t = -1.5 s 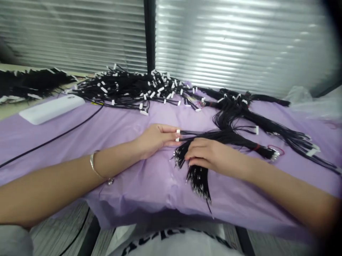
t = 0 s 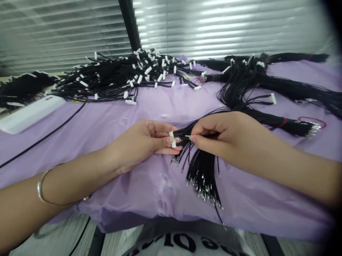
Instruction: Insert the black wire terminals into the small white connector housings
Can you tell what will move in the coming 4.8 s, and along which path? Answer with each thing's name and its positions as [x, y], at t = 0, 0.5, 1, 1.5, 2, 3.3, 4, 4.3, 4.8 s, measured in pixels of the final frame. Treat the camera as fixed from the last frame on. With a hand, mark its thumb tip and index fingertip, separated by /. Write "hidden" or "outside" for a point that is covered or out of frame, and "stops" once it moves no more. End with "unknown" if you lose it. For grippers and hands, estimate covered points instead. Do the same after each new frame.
white connector housing with black wires: [173, 139] [175, 140] [177, 142] [177, 141] [177, 143] [177, 143] [177, 143] [177, 139] [176, 127]
black wire with metal terminal: [207, 136] [207, 136] [209, 135] [210, 135] [209, 135] [207, 138] [206, 136] [206, 133] [211, 124]
left hand: [177, 141]/[183, 135] [181, 142]/[184, 136] [182, 144]/[185, 135] [182, 143]/[186, 135] [183, 146]/[188, 137] [183, 144]/[187, 137] [183, 144]/[188, 137] [181, 141]/[185, 132] [181, 132]/[185, 125]
right hand: [196, 140]/[199, 149] [199, 140]/[204, 150] [197, 140]/[204, 150] [200, 142]/[207, 150] [198, 141]/[205, 150] [197, 143]/[196, 150] [194, 139]/[194, 148] [190, 137]/[190, 143] [190, 125]/[186, 134]

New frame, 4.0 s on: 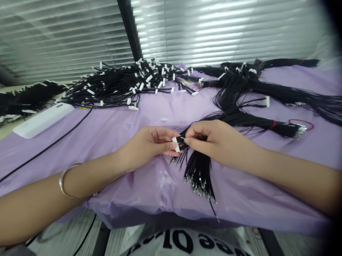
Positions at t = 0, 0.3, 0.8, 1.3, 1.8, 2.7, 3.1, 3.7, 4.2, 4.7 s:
white connector housing with black wires: [176, 144] [175, 141] [175, 130] [176, 130] [169, 129] [172, 135] [171, 135] [166, 125] [171, 132] [173, 134]
black wire with metal terminal: [201, 138] [201, 135] [205, 127] [204, 127] [207, 118] [199, 134] [195, 136] hidden hidden hidden
left hand: [181, 145]/[186, 138] [179, 142]/[183, 134] [179, 134]/[182, 128] [180, 133]/[183, 126] [175, 129]/[177, 127] [175, 135]/[182, 132] [177, 137]/[185, 132] [169, 124]/[171, 125] [175, 132]/[179, 131] [177, 135]/[181, 134]
right hand: [191, 141]/[191, 148] [187, 138]/[187, 144] [186, 128]/[184, 136] [186, 127]/[184, 134] [197, 120]/[184, 119] [189, 134]/[186, 134] [182, 136]/[183, 137] [183, 150]/[184, 152] [188, 140]/[186, 144] [192, 136]/[192, 141]

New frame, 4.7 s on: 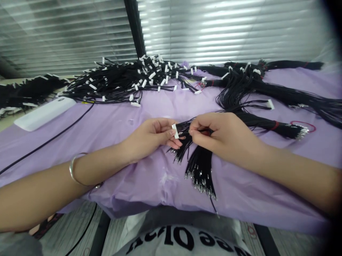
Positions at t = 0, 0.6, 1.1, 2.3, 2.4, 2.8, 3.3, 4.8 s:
white connector housing with black wires: [175, 132] [175, 132] [175, 132] [178, 126] [176, 126] [174, 125] [167, 115] [169, 126]
black wire with metal terminal: [206, 132] [204, 133] [202, 132] [204, 129] [204, 129] [198, 129] hidden hidden
left hand: [180, 132]/[184, 132] [180, 134]/[184, 132] [181, 134]/[186, 132] [184, 127]/[188, 124] [184, 126]/[186, 125] [183, 126]/[184, 125] [171, 108]/[172, 112] [172, 130]/[178, 119]
right hand: [195, 135]/[194, 140] [193, 135]/[195, 142] [191, 136]/[189, 139] [191, 131]/[188, 134] [193, 129]/[189, 133] [187, 129]/[183, 134] [194, 138]/[188, 142] [190, 149]/[186, 151]

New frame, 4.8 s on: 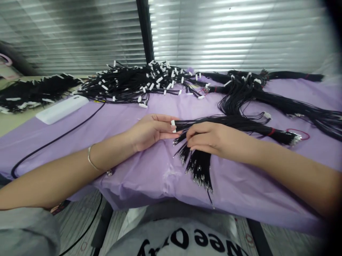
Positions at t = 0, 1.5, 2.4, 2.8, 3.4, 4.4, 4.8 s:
white connector housing with black wires: [174, 126] [178, 135] [178, 134] [178, 135] [178, 136] [177, 136] [172, 122]
black wire with metal terminal: hidden [205, 133] [205, 132] [204, 133] [202, 133] [195, 135] hidden
left hand: [176, 130]/[182, 121] [183, 141]/[186, 131] [184, 140]/[187, 131] [184, 140]/[187, 131] [184, 138]/[187, 132] [187, 137]/[185, 130] [180, 123]/[182, 118]
right hand: [191, 147]/[188, 150] [194, 134]/[193, 139] [195, 134]/[194, 139] [195, 135]/[194, 140] [191, 134]/[189, 139] [185, 132]/[185, 140] [192, 135]/[188, 135]

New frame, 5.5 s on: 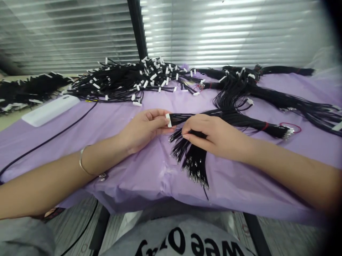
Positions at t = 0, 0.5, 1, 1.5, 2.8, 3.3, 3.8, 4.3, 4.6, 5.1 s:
white connector housing with black wires: [168, 120] [167, 118] [171, 124] [173, 131] stops
black wire with metal terminal: hidden [193, 131] [199, 126] [201, 127] [200, 130] [197, 131] [197, 131] [195, 133] [195, 133] [190, 134]
left hand: [174, 120]/[176, 118] [171, 118]/[173, 116] [175, 124]/[177, 119] [176, 133]/[178, 126] [178, 136]/[179, 128] stops
right hand: [186, 137]/[183, 139] [184, 135]/[182, 136] [189, 129]/[185, 132] [193, 131]/[193, 137] [191, 135]/[191, 140] [189, 134]/[187, 139] [187, 133]/[186, 139] [185, 134]/[186, 141] [186, 135]/[185, 141] [182, 133]/[180, 136]

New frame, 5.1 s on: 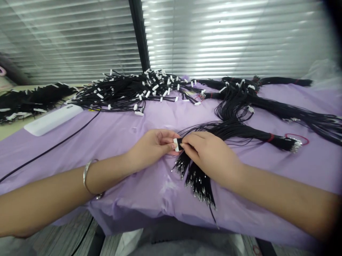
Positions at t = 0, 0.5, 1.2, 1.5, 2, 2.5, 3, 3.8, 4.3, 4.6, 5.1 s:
white connector housing with black wires: [176, 144] [175, 145] [175, 142] [171, 134] [168, 127] [167, 126] [166, 124] [171, 131] [173, 137] [175, 142] [175, 142]
left hand: [181, 146]/[183, 140] [181, 148]/[182, 141] [179, 144]/[181, 138] [174, 133]/[178, 130] [174, 127]/[175, 124] [172, 126]/[172, 122] [171, 125]/[171, 121] [176, 132]/[176, 124] [178, 138]/[180, 131] [178, 144]/[181, 137] [179, 143]/[179, 136]
right hand: [185, 145]/[183, 147] [186, 144]/[184, 148] [185, 143]/[181, 146] [193, 145]/[186, 144] [191, 142]/[178, 136] [193, 136]/[182, 132] [191, 157]/[180, 145] [190, 155]/[190, 158] [194, 137]/[190, 139] [195, 142]/[195, 146] [194, 141]/[194, 145]

